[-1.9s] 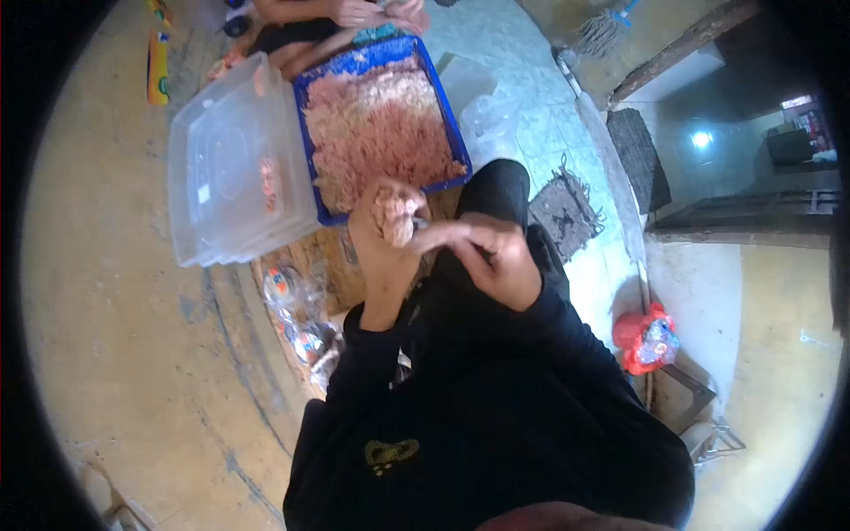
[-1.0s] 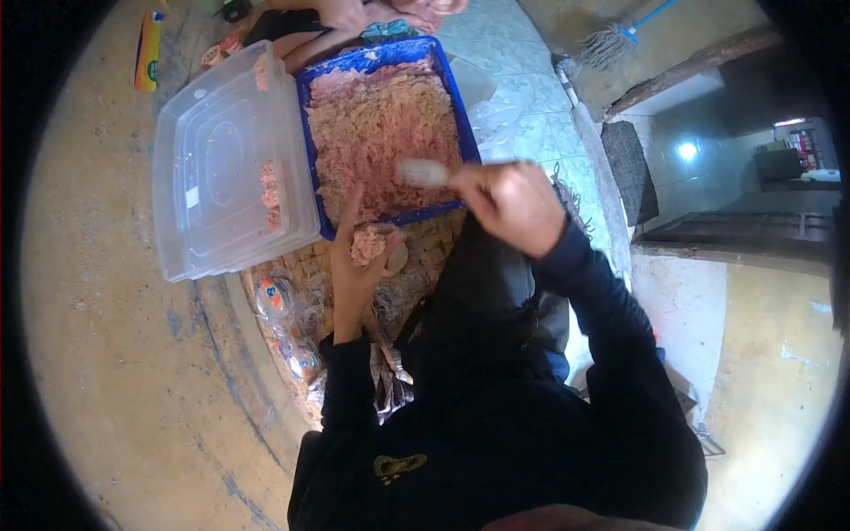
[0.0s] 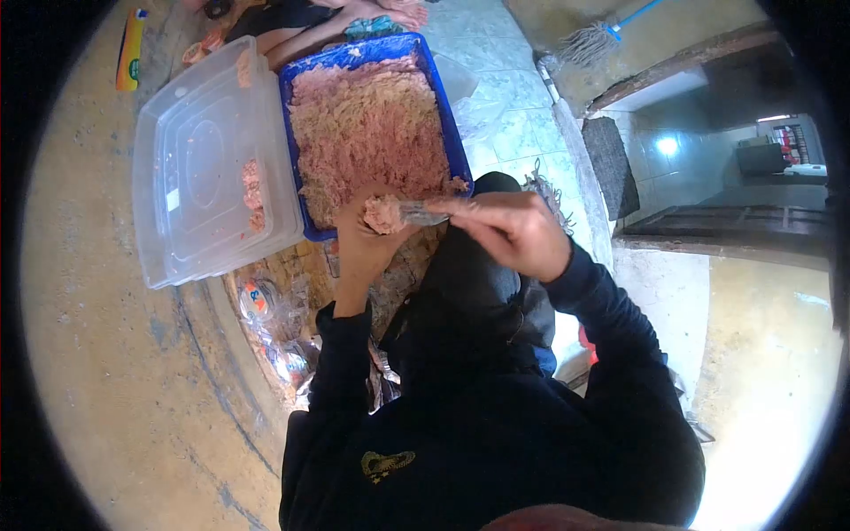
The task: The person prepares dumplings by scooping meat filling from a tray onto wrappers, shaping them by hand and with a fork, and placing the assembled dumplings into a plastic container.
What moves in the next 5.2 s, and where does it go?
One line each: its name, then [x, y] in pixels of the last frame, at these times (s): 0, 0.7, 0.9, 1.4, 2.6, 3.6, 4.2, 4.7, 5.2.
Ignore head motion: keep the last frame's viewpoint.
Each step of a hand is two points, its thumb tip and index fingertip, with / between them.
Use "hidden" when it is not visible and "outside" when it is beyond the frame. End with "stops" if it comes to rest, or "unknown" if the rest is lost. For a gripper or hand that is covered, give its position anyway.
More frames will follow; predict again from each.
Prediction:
metal fork: [438, 214] [459, 241] [455, 252] [492, 252] [515, 197] [510, 266] [544, 254] [483, 235] [493, 199]
meat dumpling in round wrapper: [382, 215] [395, 232] [409, 228] [415, 232] [406, 219] [441, 261] [429, 229] [419, 249] [376, 244]
left hand: [420, 218]/[401, 198] [445, 250]/[421, 231] [456, 248]/[433, 233] [454, 231]/[445, 213] [441, 233]/[428, 209] [487, 301]/[468, 275] [476, 250]/[468, 216] [432, 244]/[438, 209] [409, 242]/[399, 237]
right hand: [465, 225]/[443, 205] [488, 251]/[465, 232] [488, 261]/[466, 242] [507, 262]/[490, 245] [542, 222]/[527, 199] [520, 272]/[521, 263] [557, 262]/[552, 264] [492, 245]/[489, 250] [521, 231]/[513, 210]

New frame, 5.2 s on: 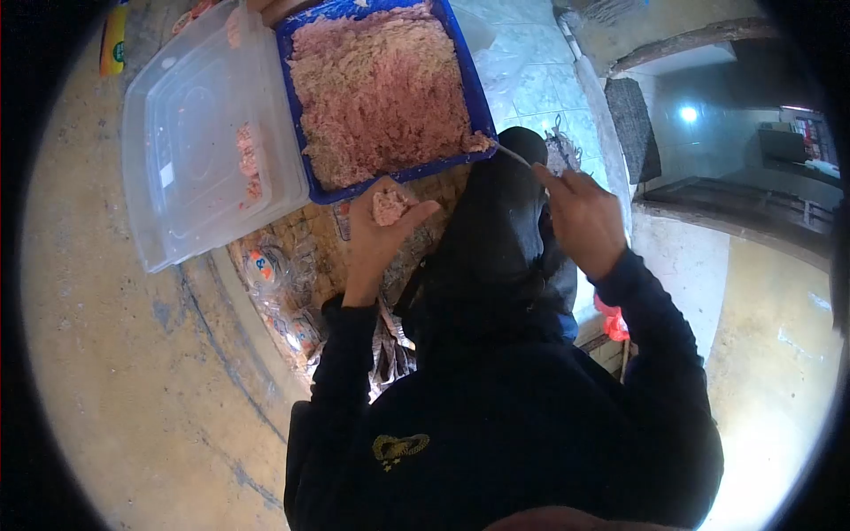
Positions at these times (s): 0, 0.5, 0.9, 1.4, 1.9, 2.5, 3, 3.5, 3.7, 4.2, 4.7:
metal fork: [522, 159] [487, 229] [557, 243] [532, 284] [519, 221] hidden hidden hidden hidden hidden hidden
meat dumpling in round wrapper: [389, 206] [421, 215] [386, 211] [214, 196] [224, 201] [238, 200] stops
left hand: [427, 205]/[415, 199] [467, 225]/[450, 214] [452, 225]/[429, 184] [219, 220]/[223, 189] [215, 230]/[231, 178] [382, 269]/[385, 240] [408, 279]/[402, 254] [413, 277]/[407, 250] [414, 274]/[408, 248] [421, 281]/[414, 254] [422, 285]/[413, 261]
right hand: [553, 197]/[545, 173] [504, 242]/[507, 232] [575, 261]/[570, 254] [548, 287]/[547, 286] [537, 235]/[525, 223] [408, 132]/[410, 129] [410, 131]/[412, 130] [424, 123]/[424, 119] [428, 119]/[432, 119] [433, 126]/[441, 128] [408, 146]/[416, 146]

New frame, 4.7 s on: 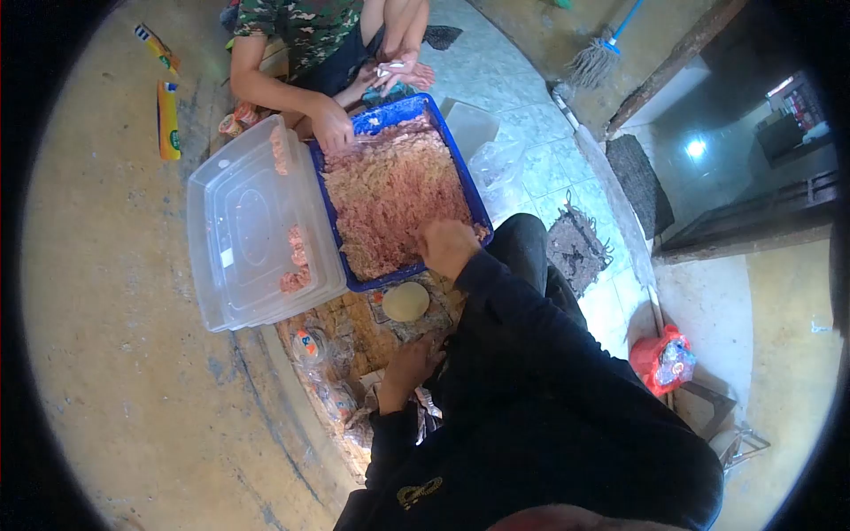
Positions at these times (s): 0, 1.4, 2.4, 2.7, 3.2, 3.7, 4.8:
meat dumpling in round wrapper: hidden hidden hidden [390, 306] [387, 307] [380, 302] [375, 315]
left hand: [442, 355]/[434, 336] [416, 328]/[409, 301] [413, 314]/[407, 307] [406, 313]/[398, 308] [378, 310]/[380, 302] [362, 304]/[371, 296] [361, 312]/[371, 298]
right hand: [421, 242]/[427, 241] [369, 179]/[375, 190] [406, 192]/[411, 192] [416, 227]/[419, 223] [417, 222]/[418, 216] [431, 259]/[423, 256] [426, 250]/[428, 243]

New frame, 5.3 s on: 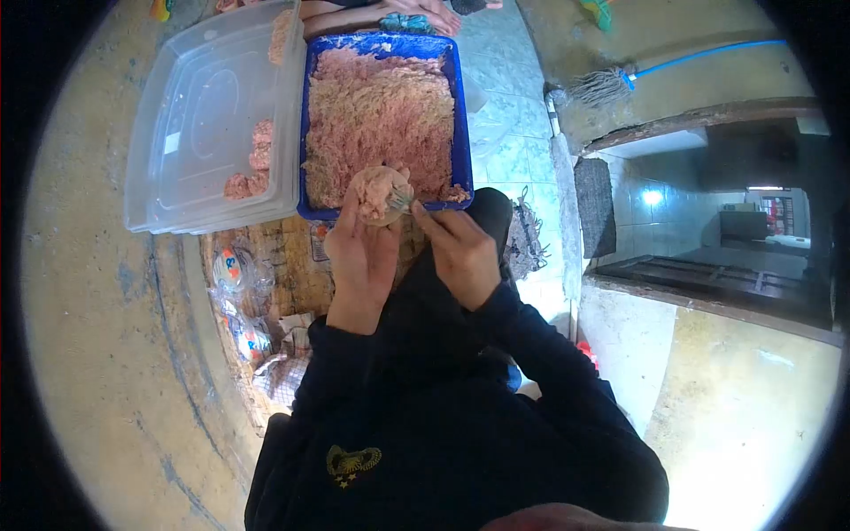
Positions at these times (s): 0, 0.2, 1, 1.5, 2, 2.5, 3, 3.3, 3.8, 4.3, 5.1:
metal fork: [412, 207] [413, 222] [439, 221] [465, 173] [437, 208] [422, 232] [456, 261] [473, 252] [461, 246] [466, 243] [428, 244]
meat dumpling in round wrapper: [380, 194] [378, 208] [393, 211] [383, 197] [409, 197] [390, 206] [412, 253] [392, 232] [383, 229] [364, 226] [382, 222]
left hand: [349, 189]/[379, 169] [349, 199]/[375, 181] [397, 205]/[401, 171] [376, 186]/[384, 168] [387, 182]/[412, 167] [368, 199]/[393, 183] [411, 243]/[395, 190] [411, 236]/[413, 210] [435, 262]/[415, 229] [408, 255]/[403, 214] [437, 261]/[424, 191]
right hand: [435, 239]/[415, 210] [444, 246]/[421, 220] [460, 236]/[455, 223] [475, 181]/[472, 178] [446, 214]/[446, 218] [426, 232]/[432, 236] [471, 268]/[471, 276] [487, 262]/[486, 267] [471, 263]/[468, 261] [471, 265]/[471, 263] [443, 264]/[443, 259]

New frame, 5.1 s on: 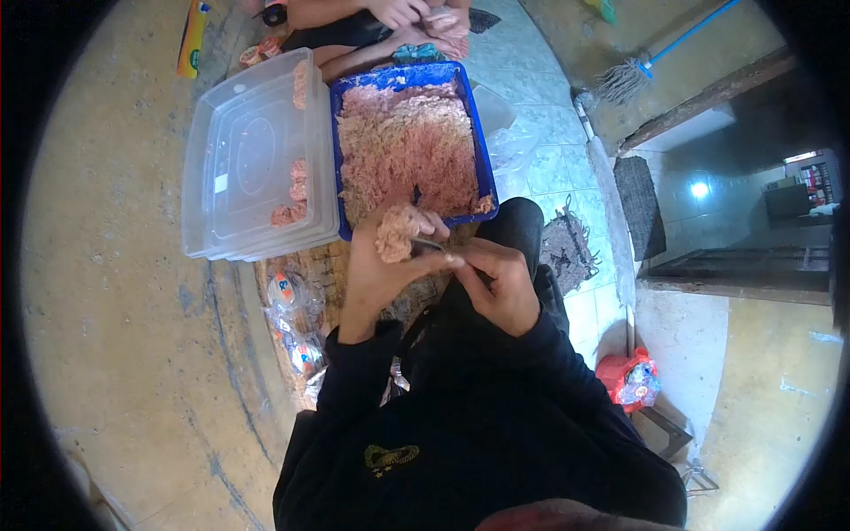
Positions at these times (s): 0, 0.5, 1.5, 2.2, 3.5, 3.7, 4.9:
metal fork: [441, 248] [466, 245] [502, 236] [471, 241] [442, 214] [461, 211] [482, 271]
meat dumpling in round wrapper: [397, 232] [387, 217] [393, 235] [415, 229] [408, 240] [382, 239] [431, 264]
left hand: [450, 263]/[430, 203] [431, 221]/[416, 208] [416, 233]/[404, 198] [441, 236]/[431, 224] [420, 229]/[410, 220] [412, 231]/[408, 238] [475, 300]/[483, 263]
right hand: [456, 265]/[456, 261] [484, 250]/[482, 250] [513, 257]/[511, 237] [484, 254]/[491, 246] [455, 224]/[455, 222] [482, 235]/[478, 213] [502, 280]/[500, 270]

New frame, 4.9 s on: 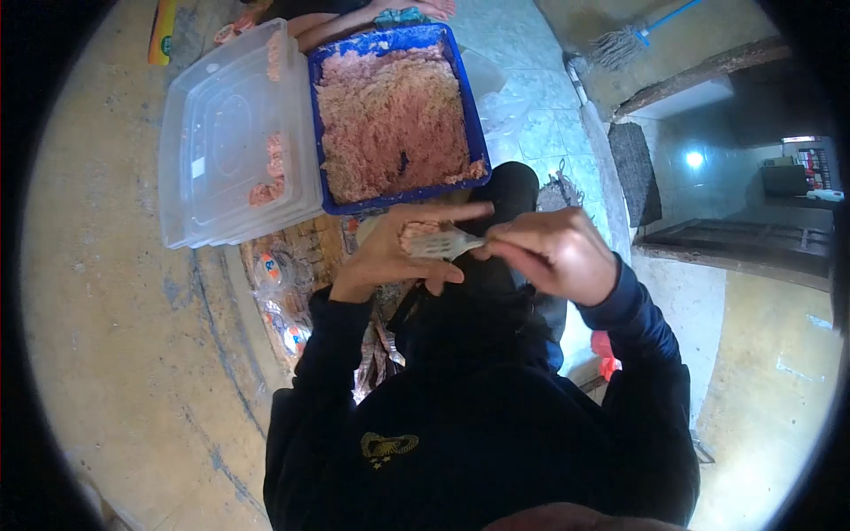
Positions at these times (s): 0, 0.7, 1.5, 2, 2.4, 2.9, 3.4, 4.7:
metal fork: [475, 243] [520, 234] [515, 236] [514, 246] [501, 241] [474, 217] [469, 216] [490, 232]
meat dumpling in round wrapper: [420, 238] [439, 204] [448, 208] [445, 204] [433, 209] [424, 197] [417, 203] [429, 222]
left hand: [469, 275]/[476, 234] [482, 229]/[465, 204] [496, 213]/[486, 165] [477, 224]/[467, 183] [467, 228]/[464, 200] [452, 211]/[440, 197] [441, 213]/[428, 199] [473, 239]/[466, 208]
right hand: [499, 253]/[495, 242] [536, 250]/[539, 235] [530, 256]/[534, 248] [528, 265]/[532, 256] [514, 258]/[518, 250] [495, 234]/[502, 227] [487, 229]/[496, 225] [510, 243]/[517, 239]

